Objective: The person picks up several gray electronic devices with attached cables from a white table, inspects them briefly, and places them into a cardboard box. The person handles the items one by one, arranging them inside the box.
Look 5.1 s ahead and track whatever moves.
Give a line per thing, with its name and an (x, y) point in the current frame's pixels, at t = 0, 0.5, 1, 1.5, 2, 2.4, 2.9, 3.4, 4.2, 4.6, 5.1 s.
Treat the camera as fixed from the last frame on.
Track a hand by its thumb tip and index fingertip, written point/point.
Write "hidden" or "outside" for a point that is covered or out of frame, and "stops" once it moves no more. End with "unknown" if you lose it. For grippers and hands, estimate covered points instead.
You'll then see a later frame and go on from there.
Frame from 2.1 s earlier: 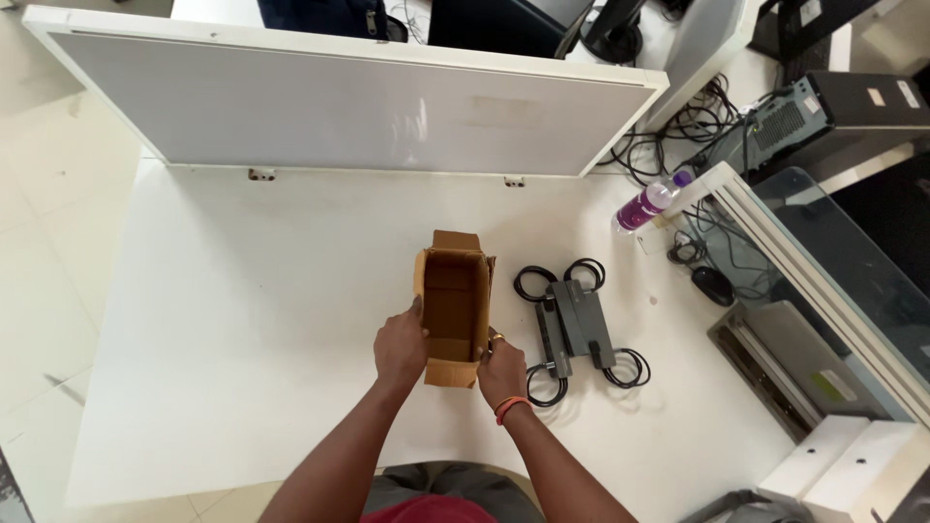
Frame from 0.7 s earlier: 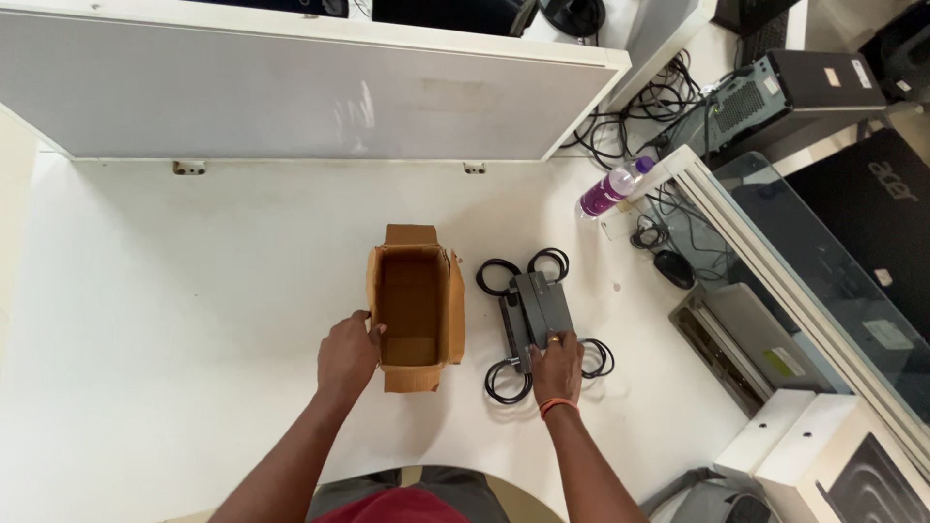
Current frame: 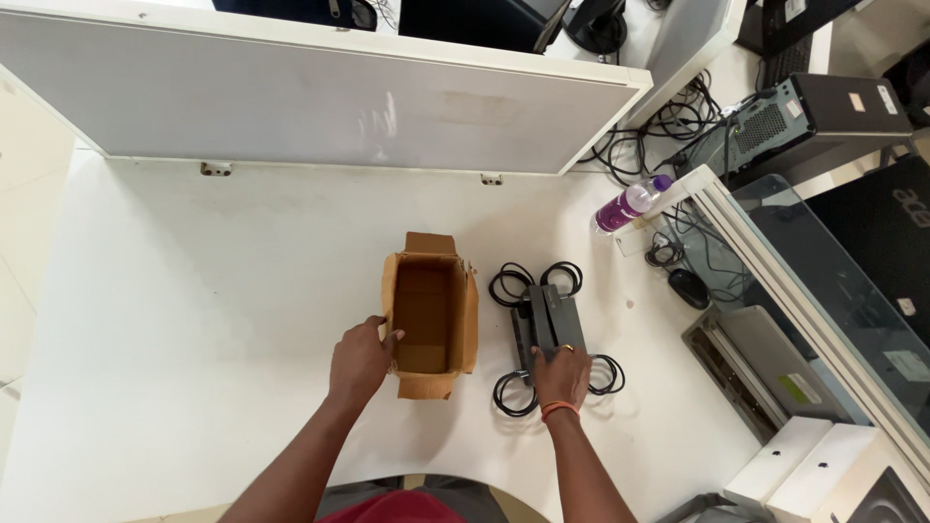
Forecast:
gray USB hub with cable: (555, 318) (477, 302) (429, 298) (445, 306) stops
gray USB hub with cable: hidden (544, 320) (544, 320) (544, 320) (544, 320) (544, 320) (550, 317) (557, 318) (451, 307) (434, 312) (429, 288)
left hand: (402, 331)/(381, 322) (419, 319)/(403, 313) (441, 327)/(427, 333) (446, 338)/(441, 338) (451, 350)/(441, 335) (446, 339)/(435, 339) (443, 339)/(435, 336) (445, 339)/(440, 336) (452, 310)/(447, 302) (443, 314)/(437, 313) (428, 303)/(430, 294)
right hand: (534, 349)/(553, 361) (479, 348)/(489, 348) (456, 350)/(459, 343) (463, 360)/(467, 332) (462, 359)/(466, 333) (528, 346)/(535, 331) (559, 347)/(573, 338) (556, 348)/(572, 343) (448, 347)/(466, 334) (434, 357)/(447, 331) (453, 345)/(469, 327)

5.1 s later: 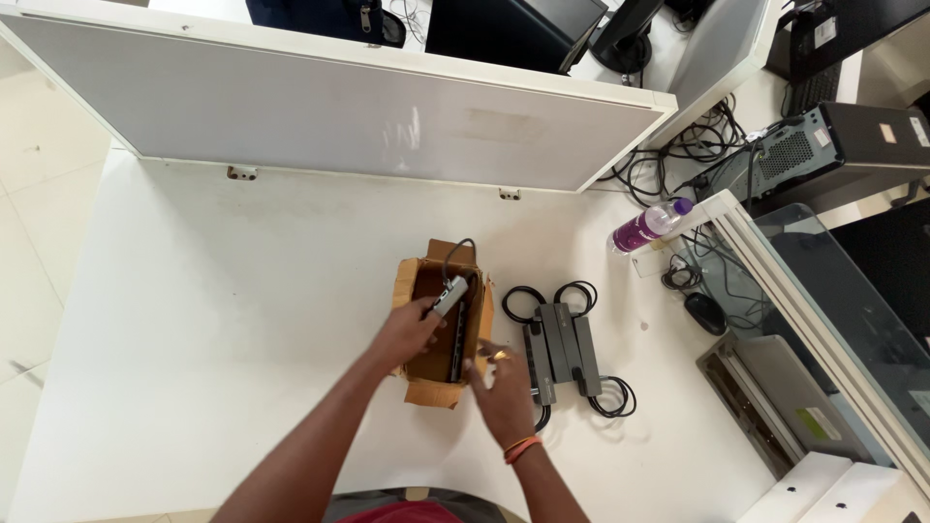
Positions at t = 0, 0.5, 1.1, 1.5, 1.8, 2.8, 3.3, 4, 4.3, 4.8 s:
gray USB hub with cable: (443, 302) (446, 322) (449, 325) (448, 320) (452, 324) stops
left hand: (441, 317)/(443, 307) (424, 315)/(443, 316) (458, 332)/(436, 306) (455, 331)/(435, 331) (456, 332)/(441, 335) (450, 333)/(442, 332) (445, 333)/(439, 325) (435, 328)/(438, 319) stops
right hand: (464, 361)/(481, 344) (470, 357)/(477, 338) (469, 368)/(464, 357) (444, 382)/(456, 381) (467, 384)/(477, 356) (470, 399)/(473, 364) (513, 387)/(518, 365) (537, 398)/(552, 399) (537, 399)/(548, 401) (551, 401)/(559, 393)

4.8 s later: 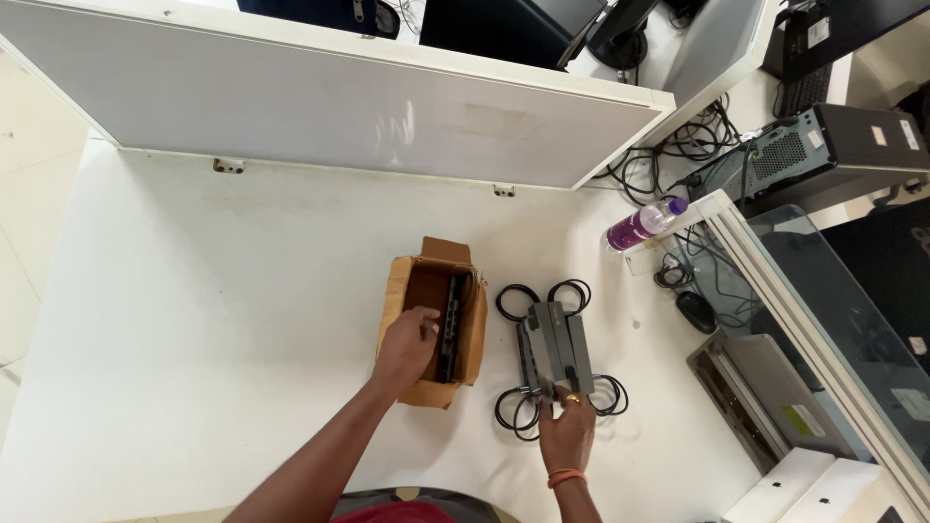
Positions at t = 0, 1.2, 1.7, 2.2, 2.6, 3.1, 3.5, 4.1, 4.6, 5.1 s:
gray USB hub with cable: (541, 356) (439, 314) (446, 318) (447, 322) (448, 323) (443, 320) (442, 317) (444, 326) stops
gray USB hub with cable: hidden (528, 354) (528, 354) (528, 354) (528, 354) (528, 354) (529, 353) (533, 360) (531, 370) (474, 337)
left hand: (430, 331)/(434, 313) (445, 337)/(435, 326) (451, 343)/(436, 339) (443, 348)/(436, 337) (439, 344)/(437, 340) (431, 338)/(430, 332) (429, 334)/(429, 321) (434, 338)/(429, 321) (428, 334)/(426, 321) (438, 331)/(440, 328)
right hand: (544, 399)/(552, 391) (483, 349)/(489, 327) (472, 374)/(478, 335) (469, 372)/(475, 335) (468, 368)/(477, 330) (489, 363)/(494, 353) (537, 389)/(550, 383) (531, 393)/(543, 392) (530, 408)/(542, 403) (468, 384)/(471, 372)

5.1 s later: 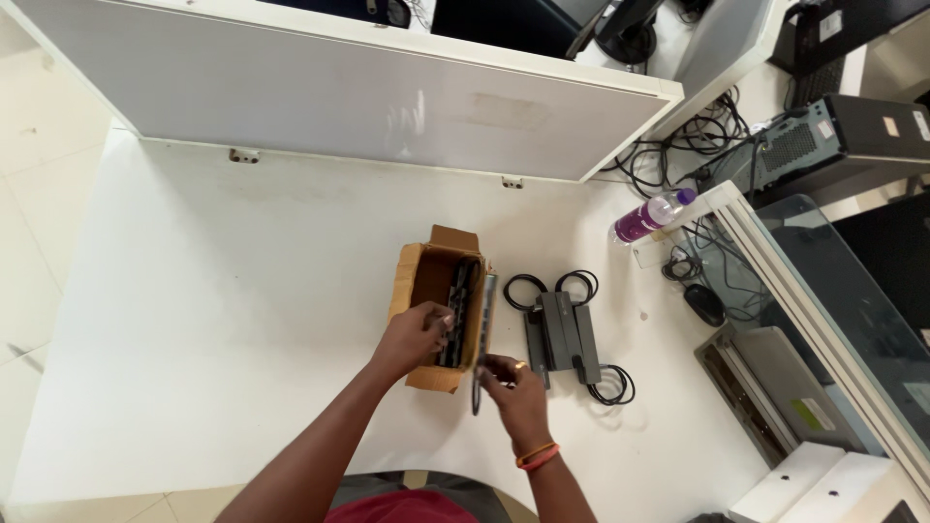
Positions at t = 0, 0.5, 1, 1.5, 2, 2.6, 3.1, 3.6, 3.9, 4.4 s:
gray USB hub with cable: (485, 320) (431, 309) (448, 290) (446, 305) stops
right hand: (477, 371)/(480, 360) (436, 366)/(442, 357) (476, 370)/(490, 340) (470, 381)/(482, 339) stops

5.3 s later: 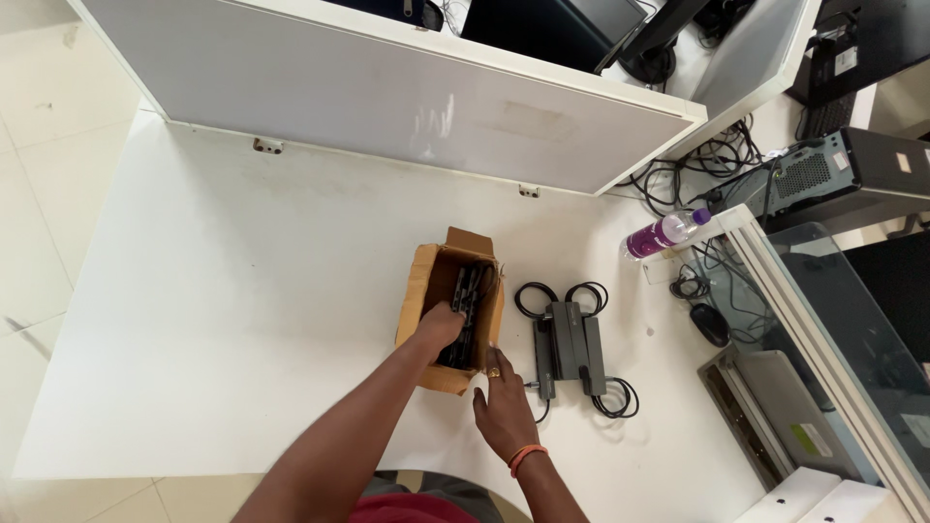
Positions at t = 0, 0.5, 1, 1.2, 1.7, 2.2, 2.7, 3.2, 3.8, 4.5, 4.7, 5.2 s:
gray USB hub with cable: (543, 360) (543, 360) (543, 358) (543, 361) (536, 374) (538, 387) (507, 390) (473, 325) (453, 290) (448, 310) stops
left hand: (462, 313)/(453, 314) (462, 315)/(454, 305) (453, 322)/(440, 303) (449, 323)/(437, 305) (444, 323)/(437, 307) (443, 324)/(441, 309) (479, 357)/(489, 370) (453, 336)/(460, 334) (452, 321)/(441, 303) (445, 326)/(436, 320) stops
right hand: (478, 394)/(491, 346) (507, 401)/(516, 378) (540, 398)/(553, 396) (540, 400)/(553, 400) (529, 414)/(546, 413) (554, 423)/(550, 425) (535, 406)/(524, 412) (565, 340)/(538, 352) (466, 386)/(490, 336) stops

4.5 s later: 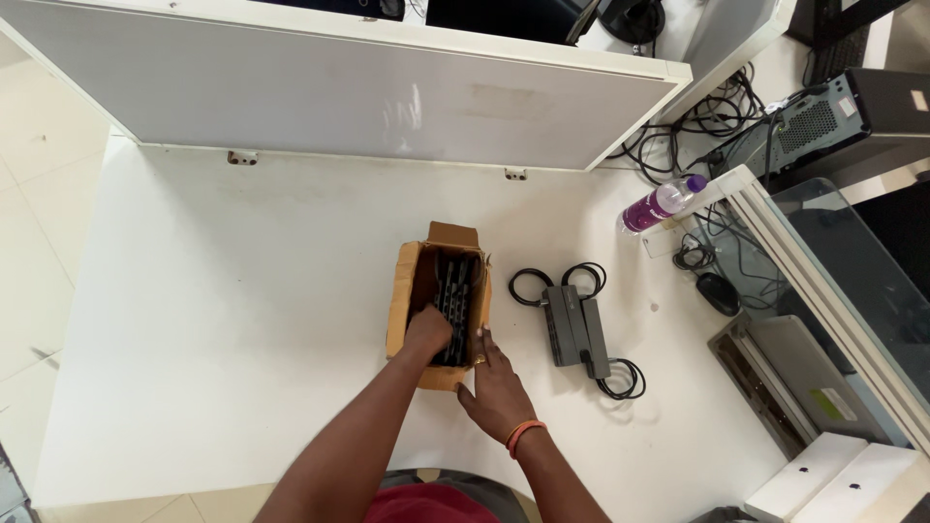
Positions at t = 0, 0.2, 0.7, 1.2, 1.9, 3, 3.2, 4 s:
gray USB hub with cable: (596, 337) (596, 337) (596, 337) (596, 337) (595, 334) (613, 336) (586, 330) (481, 363)
left hand: (442, 321)/(433, 316) (444, 323)/(434, 315) (445, 323)/(438, 317) (439, 316)/(439, 316) (465, 323)/(475, 309) (488, 351)/(499, 341) (489, 340)/(498, 335) (477, 351)/(476, 346)
right hand: (458, 388)/(481, 329) (458, 389)/(481, 330) (460, 387)/(481, 328) (467, 386)/(479, 331) (587, 368)/(598, 355) (602, 370)/(621, 362) (583, 368)/(602, 353) (507, 367)/(486, 340)

